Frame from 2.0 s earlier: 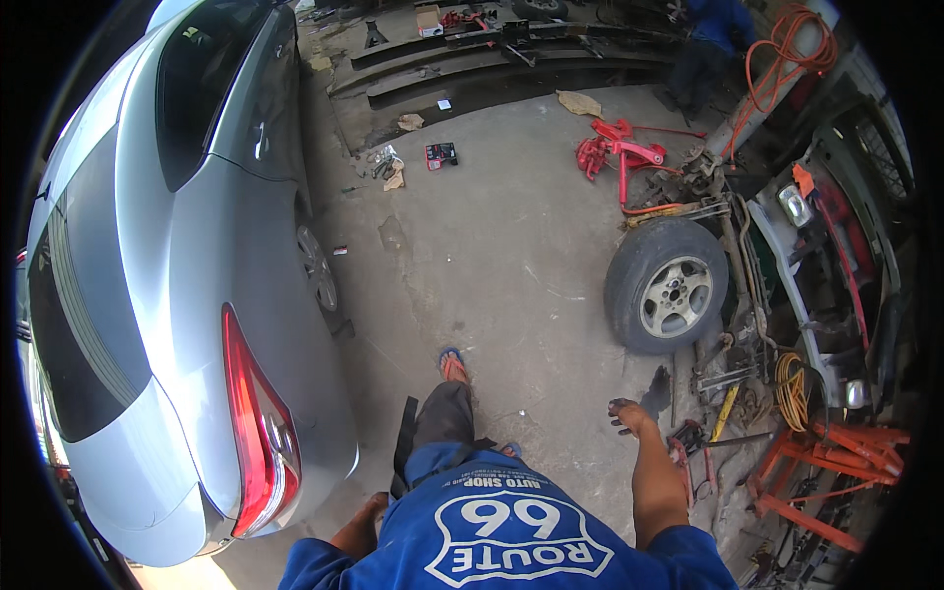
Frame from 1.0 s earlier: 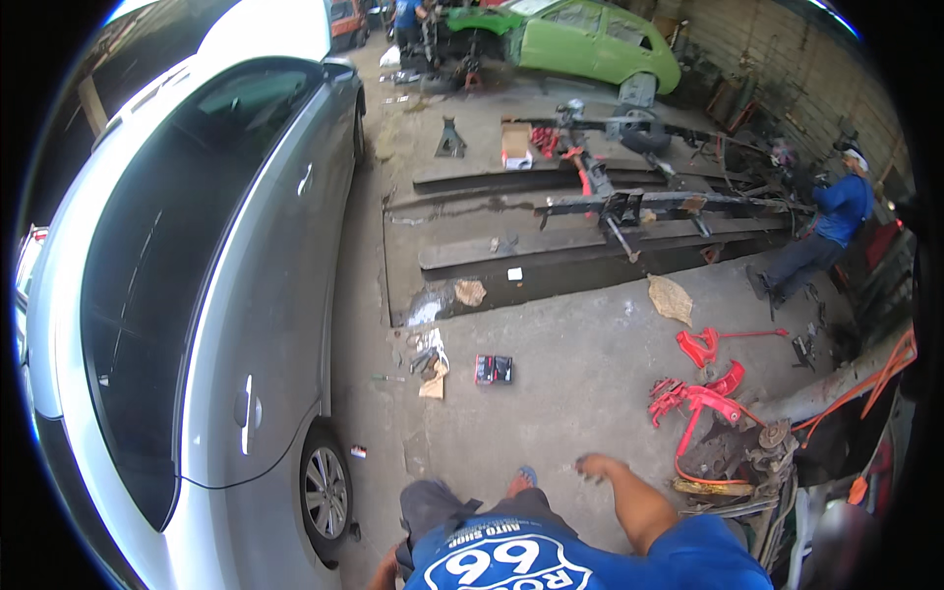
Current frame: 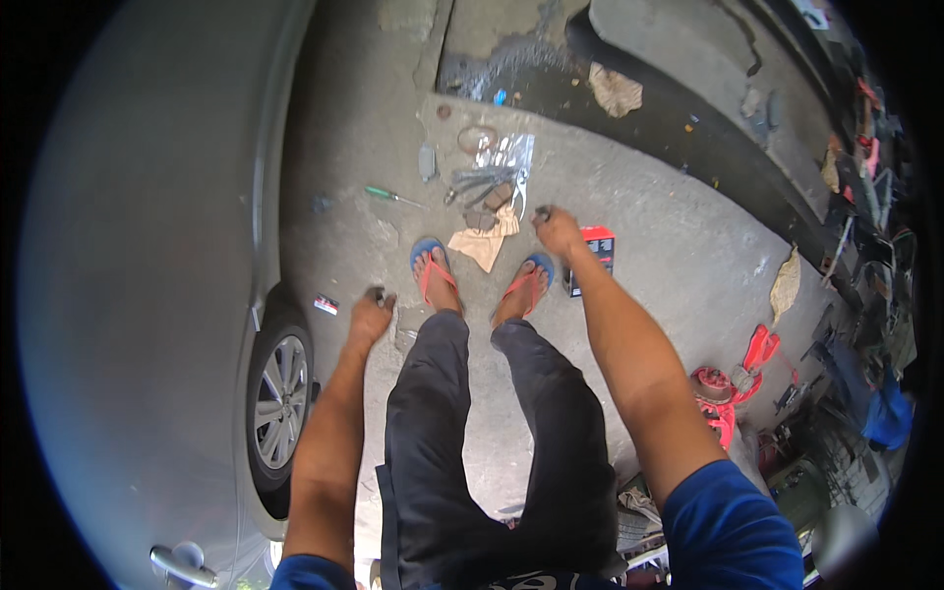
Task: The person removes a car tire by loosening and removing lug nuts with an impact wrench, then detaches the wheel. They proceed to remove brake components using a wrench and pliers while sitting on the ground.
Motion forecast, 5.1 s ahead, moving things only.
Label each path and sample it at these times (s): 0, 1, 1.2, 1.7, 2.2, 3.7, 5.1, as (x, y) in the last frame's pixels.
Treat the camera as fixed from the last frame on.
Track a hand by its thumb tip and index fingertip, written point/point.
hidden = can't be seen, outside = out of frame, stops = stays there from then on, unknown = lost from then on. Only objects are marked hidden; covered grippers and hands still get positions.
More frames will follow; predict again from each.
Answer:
green-handled screwdriver: (394, 196) (378, 370) (347, 407) (339, 462) (544, 532) hidden hidden
silver pliers: (476, 178) (623, 386) (658, 527) outside (512, 548) (393, 549) (413, 567)
left hand: (392, 295)/(375, 286) (373, 380)/(364, 370) (349, 416)/(341, 408) (376, 467)/(362, 452) (563, 524)/(569, 522) (490, 544)/(494, 534) (490, 559)/(493, 552)
right hand: (533, 219)/(542, 212) (606, 383)/(596, 354) (656, 531)/(642, 484) outside/(638, 575) (532, 569)/(528, 554) (396, 559)/(395, 558) (411, 577)/(411, 572)

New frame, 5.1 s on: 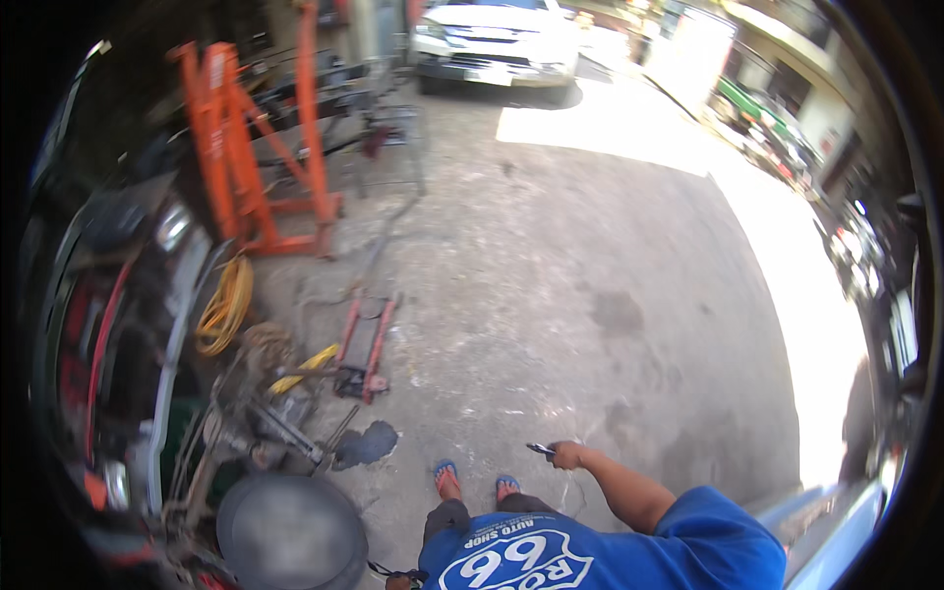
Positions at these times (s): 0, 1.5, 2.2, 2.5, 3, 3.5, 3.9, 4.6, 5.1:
green-handled screwdriver: hidden (701, 287) (760, 337) (816, 344) (839, 382) (858, 427) (865, 484) hidden outside
silver pliers: (543, 450) (714, 463) (802, 460) (799, 454) (822, 478) (832, 472) (833, 493) (838, 513) (795, 580)
left hand: (414, 560)/(413, 558) (691, 298)/(686, 298) (755, 341)/(752, 338) (806, 345)/(804, 342) (832, 381)/(829, 379) (851, 422)/(851, 421) (861, 477)/(858, 479) unknown
right hand: (551, 461)/(549, 461) (713, 457)/(705, 463) (802, 455)/(797, 460) (801, 449)/(797, 450) (824, 474)/(820, 474) (835, 467)/(832, 465) (837, 487)/(835, 484) (840, 515)/(836, 513) (799, 578)/(795, 579)

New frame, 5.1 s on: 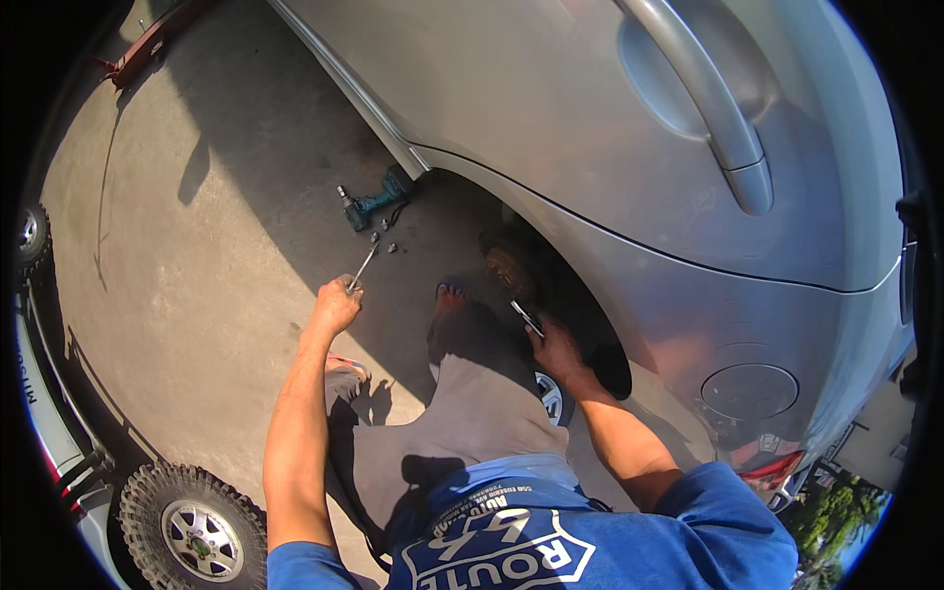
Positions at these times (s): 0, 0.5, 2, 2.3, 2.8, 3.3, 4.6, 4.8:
green-handled screwdriver: (358, 273) (344, 208) (433, 255) (372, 267) (378, 263) (382, 264) hidden hidden
silver pliers: (528, 320) (513, 233) (504, 315) (485, 307) hidden hidden hidden hidden
left hand: (358, 290)/(356, 287) (348, 216)/(340, 214) (416, 255)/(405, 245) (363, 268)/(355, 264) (378, 275)/(373, 272) (297, 325)/(292, 325) (122, 341)/(129, 346) (90, 295)/(95, 298)
right hand: (530, 331)/(539, 322) (507, 237)/(513, 231) (505, 324)/(509, 316) (486, 317)/(492, 306) (524, 321)/(525, 317) (516, 293)/(524, 294) (86, 123)/(95, 122) (96, 109)/(105, 108)

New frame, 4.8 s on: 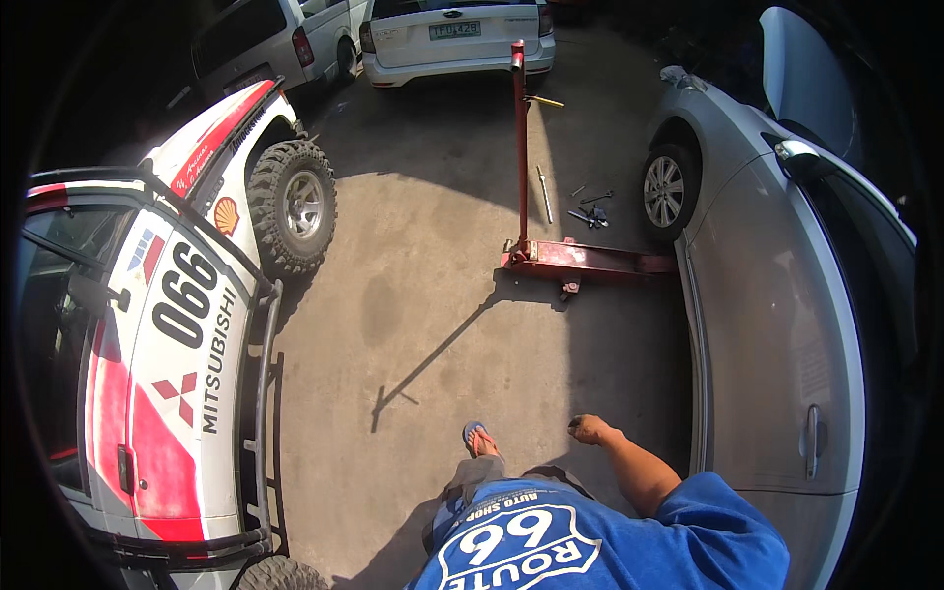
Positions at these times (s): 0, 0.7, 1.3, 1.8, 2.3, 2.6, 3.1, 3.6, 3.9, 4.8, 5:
small silver combination wrench: (578, 190) (578, 190) (578, 190) (578, 190) (578, 190) (578, 190) (578, 190) (578, 190) (576, 195) (557, 196) (557, 198)
metal-handled hammer: (509, 246) (509, 246) (509, 246) (509, 246) (509, 246) (509, 246) (509, 246) (509, 246) (526, 277) hidden hidden
left hand: (439, 542)/(438, 543) (368, 313)/(368, 316) (387, 131)/(388, 133) (472, 113)/(472, 117) (517, 96)/(516, 99) (514, 91)/(513, 94) (565, 132)/(564, 135) (574, 192)/(577, 195) (570, 203)/(571, 199) (547, 192)/(548, 190) (546, 198)/(549, 195)
right hand: (568, 430)/(570, 430) (496, 246)/(499, 253) (489, 206)/(488, 215) (509, 149)/(510, 159) (488, 146)/(485, 153) (530, 139)/(528, 146) (502, 148)/(497, 151) (509, 239)/(505, 249) (508, 259)/(506, 269) (460, 149)/(449, 152) (455, 148)/(444, 150)

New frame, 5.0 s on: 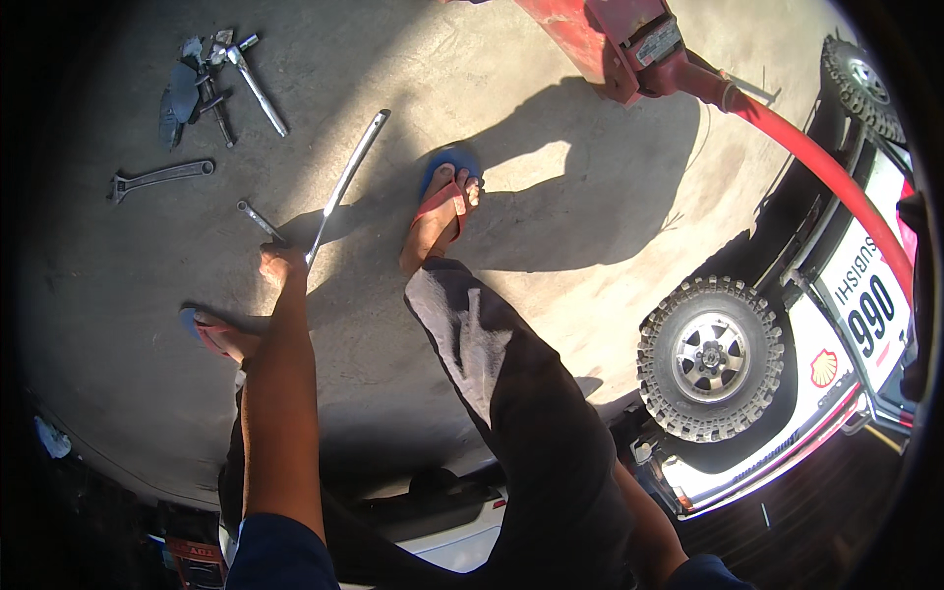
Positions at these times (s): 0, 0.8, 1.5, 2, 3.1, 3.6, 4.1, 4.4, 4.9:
small silver combination wrench: (265, 226) (198, 515) (357, 476) (700, 377) hidden hidden hidden hidden hidden
left hand: (291, 235)/(278, 244) (202, 510)/(206, 496) (346, 475)/(320, 474) (660, 398)/(618, 407) unknown
right hand: (556, 428)/(570, 421) (626, 453)/(640, 424) (605, 492)/(599, 490) (666, 465)/(655, 466) (866, 228)/(857, 234) unknown

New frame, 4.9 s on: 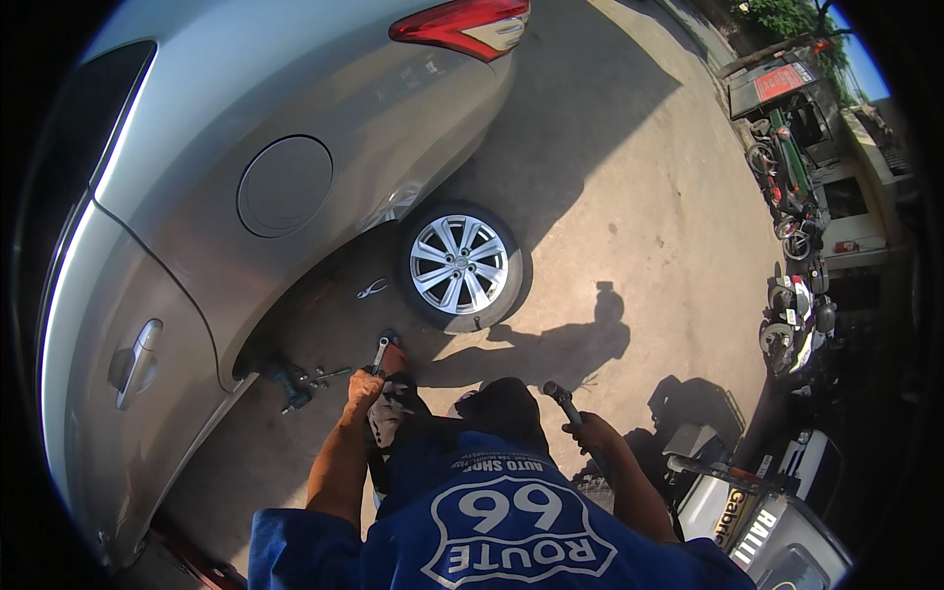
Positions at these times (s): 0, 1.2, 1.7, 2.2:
small silver combination wrench: (378, 358) (448, 300) (499, 343) (427, 342)
metal-handled hammer: (577, 423) (573, 314) (560, 288) (488, 287)
car wheel with silver alloy rim: (459, 265) (457, 269) (484, 318) (454, 342)
left hand: (377, 379)/(372, 383) (449, 311)/(446, 307) (504, 354)/(497, 349) (428, 352)/(430, 350)
right hand: (563, 429)/(572, 430) (568, 319)/(571, 323) (558, 299)/(562, 297) (485, 304)/(489, 289)

